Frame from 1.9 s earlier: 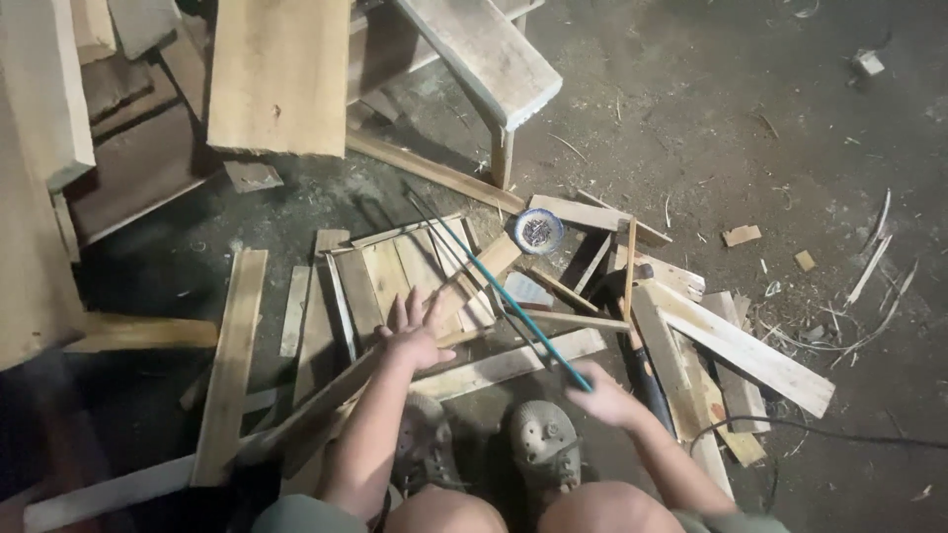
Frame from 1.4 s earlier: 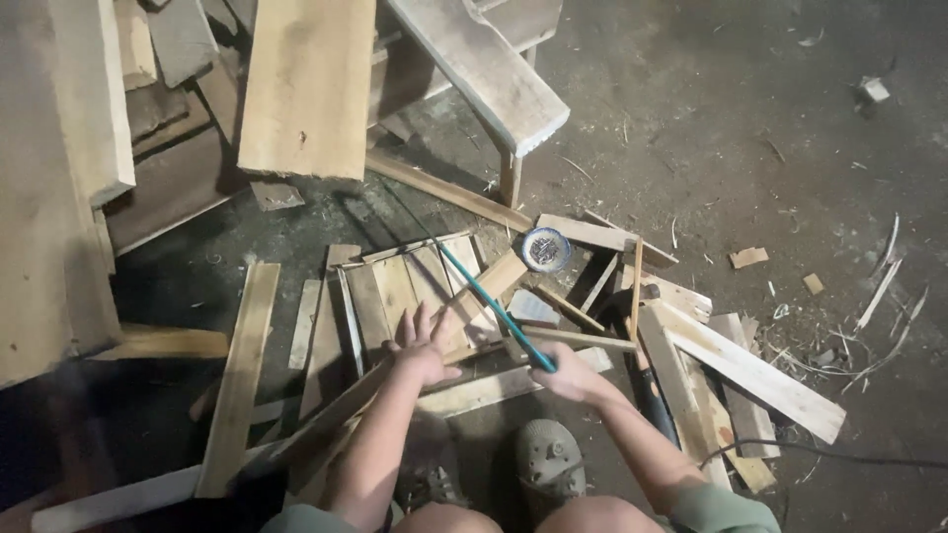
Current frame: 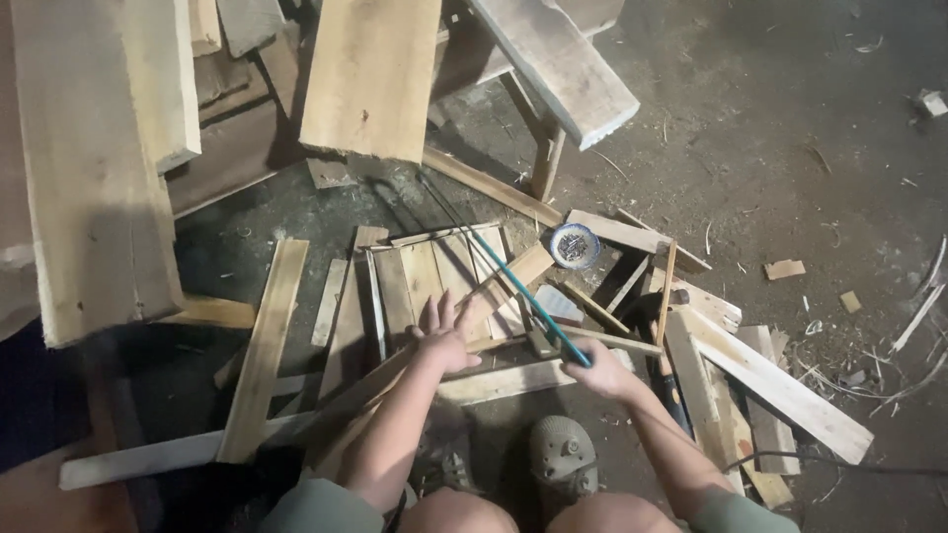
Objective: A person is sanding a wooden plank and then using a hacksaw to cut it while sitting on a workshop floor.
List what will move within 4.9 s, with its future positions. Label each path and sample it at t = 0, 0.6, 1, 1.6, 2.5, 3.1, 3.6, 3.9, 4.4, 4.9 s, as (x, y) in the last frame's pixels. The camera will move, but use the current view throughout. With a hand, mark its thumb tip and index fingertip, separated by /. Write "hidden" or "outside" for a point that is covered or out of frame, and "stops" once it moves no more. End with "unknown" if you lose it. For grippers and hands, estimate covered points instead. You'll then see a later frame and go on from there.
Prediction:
teal hacksaw: (508, 274) (551, 325) (512, 280) (516, 281) (514, 289) (553, 320) (536, 289) (554, 316) (558, 315) (510, 279)
right hand: (569, 375)/(571, 374) (612, 431)/(611, 413) (576, 384)/(575, 377) (582, 379)/(587, 380) (583, 387)/(584, 384) (615, 423)/(617, 400) (598, 397)/(596, 381) (622, 422)/(620, 404) (626, 426)/(623, 400) (575, 379)/(579, 375)

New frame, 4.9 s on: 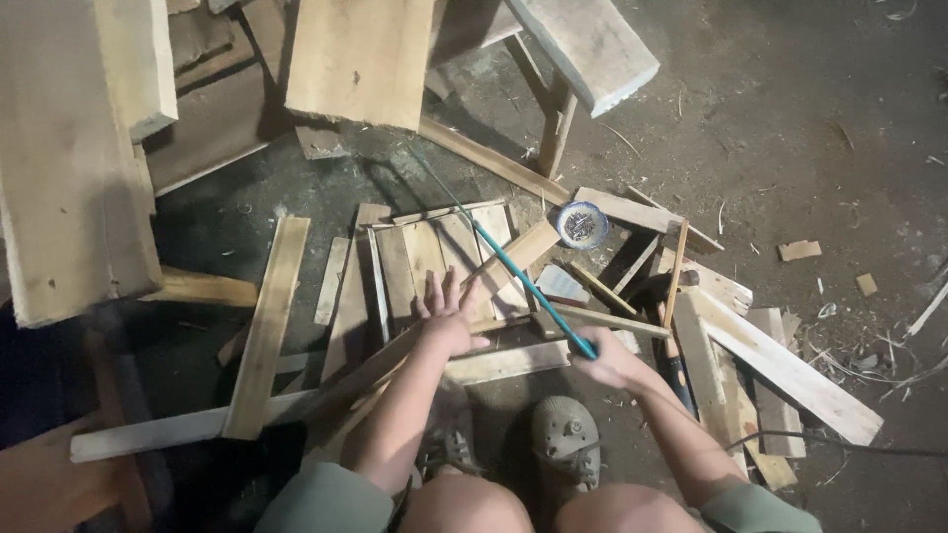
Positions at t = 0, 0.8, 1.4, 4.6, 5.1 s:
teal hacksaw: (511, 265) (612, 326) (659, 294) (719, 371) (658, 292)
long narrow wooden plank: (412, 339) (415, 338) (414, 337) (385, 362) (410, 339)
left hand: (487, 341)/(476, 276) (488, 340)/(476, 276) (491, 338)/(478, 275) (465, 355)/(455, 298) (493, 366)/(486, 295)
right hand: (575, 369)/(579, 365) (651, 454)/(652, 443) (680, 392)/(682, 376) outside (657, 379)/(681, 376)

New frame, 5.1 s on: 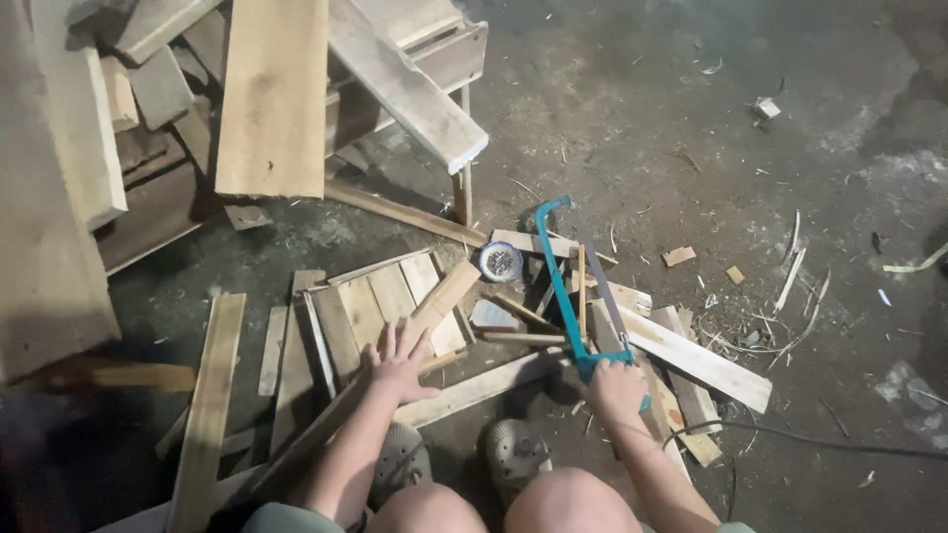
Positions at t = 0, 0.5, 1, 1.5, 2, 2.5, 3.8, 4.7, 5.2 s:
teal hacksaw: (570, 306) (594, 299) (457, 300) (445, 298) (479, 324) (474, 322) (457, 309) (491, 331) (453, 299)
right hand: (585, 382)/(605, 376) (614, 403)/(620, 404) (524, 386)/(529, 394) (512, 373)/(521, 381) (558, 401)/(558, 410) (545, 395)/(547, 404) (532, 384)/(532, 385) (578, 413)/(576, 411) (523, 374)/(528, 380)

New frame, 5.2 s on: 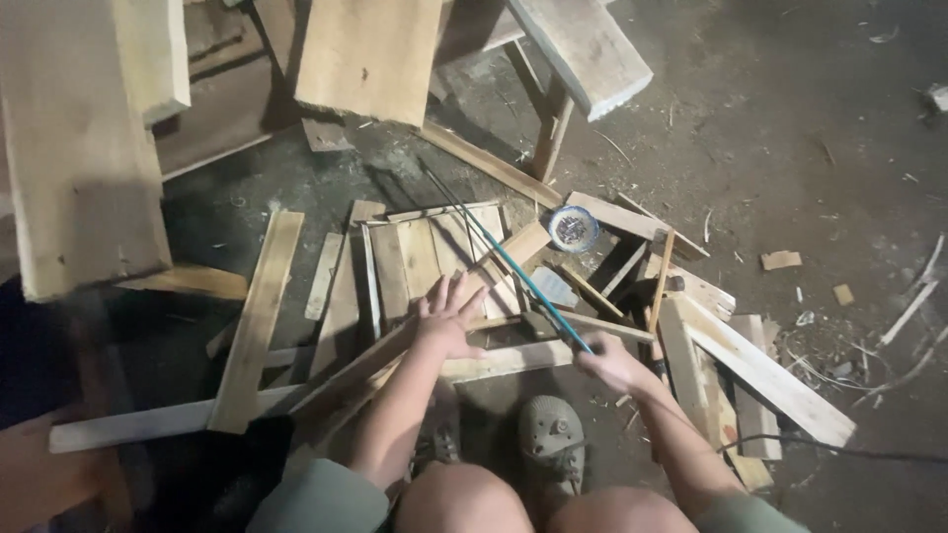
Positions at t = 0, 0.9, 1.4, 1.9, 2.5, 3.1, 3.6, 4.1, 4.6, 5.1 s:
teal hacksaw: (515, 268) (544, 304) (502, 244) (524, 288) (558, 322) (517, 264) (512, 266) (573, 347) (494, 246) (556, 315)
right hand: (577, 364)/(581, 371) (616, 411)/(615, 398) (556, 335)/(559, 341) (592, 384)/(596, 368) (633, 431)/(631, 431) (585, 366)/(581, 365) (579, 357)/(581, 358) (648, 453)/(644, 437) (553, 328)/(553, 327) (625, 424)/(623, 410)

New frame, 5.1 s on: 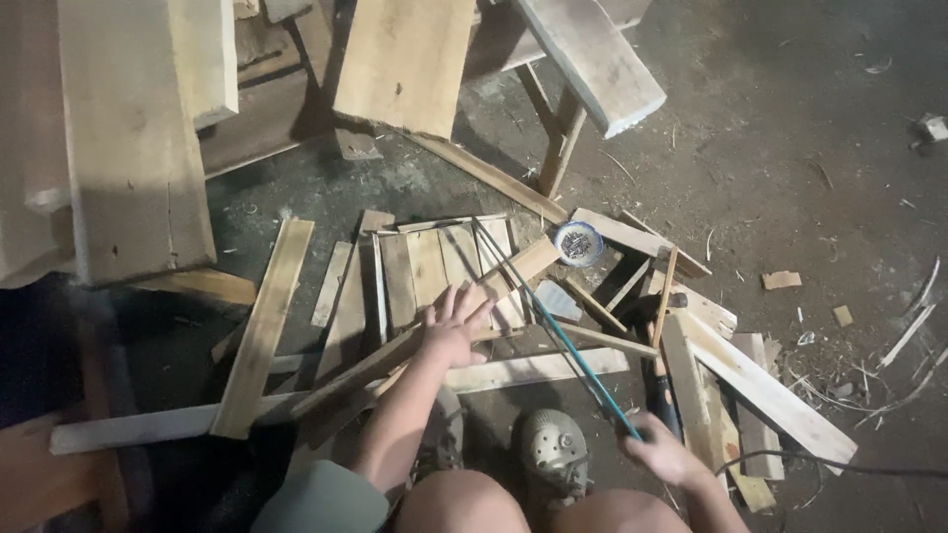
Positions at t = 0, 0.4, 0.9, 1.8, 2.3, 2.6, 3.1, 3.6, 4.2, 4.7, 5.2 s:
teal hacksaw: (558, 332) (525, 276) (534, 289) (497, 267) (551, 334) (506, 265) (539, 307) (537, 299) (511, 269) (516, 299) (541, 310)
long narrow wooden plank: (415, 341) (414, 339) (415, 340) (415, 340) (415, 339) (413, 339) (415, 340) (415, 338) (413, 337) (444, 345) (404, 342)
left hand: (480, 359)/(491, 305) (482, 359)/(492, 299) (485, 359)/(491, 299) (486, 356)/(489, 301) (481, 356)/(487, 302) (483, 353)/(488, 299) (486, 355)/(490, 298) (483, 356)/(490, 299) (485, 354)/(488, 298) (493, 344)/(489, 289) (475, 326)/(480, 292)
right hand: (626, 443)/(623, 428) (582, 383)/(581, 383) (587, 395)/(591, 405) (553, 363)/(561, 367) (615, 445)/(613, 439) (560, 362)/(565, 369) (596, 410)/(599, 418) (594, 409)/(591, 400) (567, 369)/(570, 378) (584, 404)/(592, 404) (613, 411)/(612, 410)

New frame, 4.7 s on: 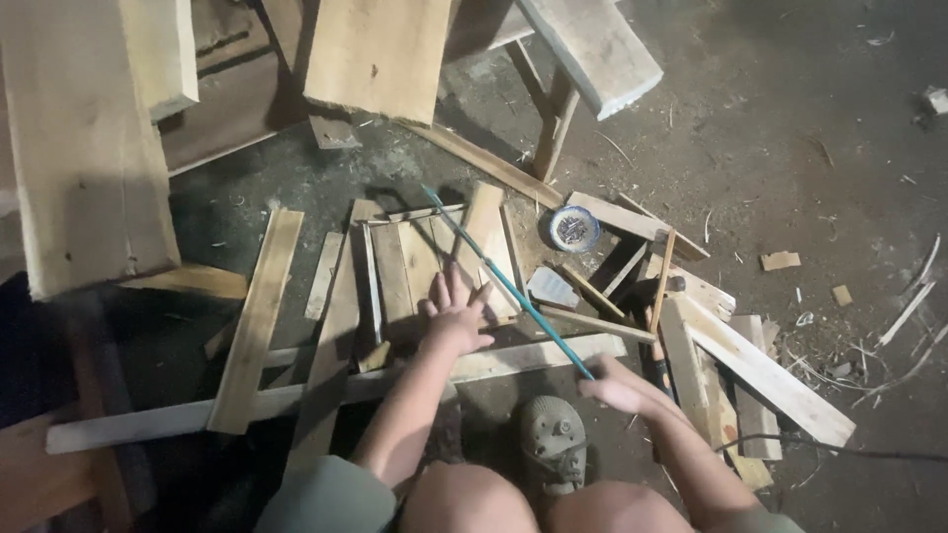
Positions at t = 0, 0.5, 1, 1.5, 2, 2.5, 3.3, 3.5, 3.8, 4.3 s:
teal hacksaw: (512, 289) (539, 299) (566, 312) (561, 286) (511, 262) (549, 317) (517, 279) (501, 260) (548, 318) (533, 296)
long narrow wooden plank: (440, 338) (400, 336) (401, 335) (396, 334) (405, 330) stops
left hand: (490, 336)/(485, 280) (472, 317)/(476, 283) (437, 325)/(476, 290) (459, 323)/(467, 285) (485, 353)/(475, 291) stops
right hand: (584, 394)/(592, 394) (614, 401)/(613, 399) (647, 417)/(643, 432) (626, 391)/(628, 406) (568, 357)/(580, 374) (615, 422)/(614, 428) (579, 384)/(585, 393) (558, 361)/(564, 370) (606, 431)/(616, 444) (592, 401)/(598, 412)

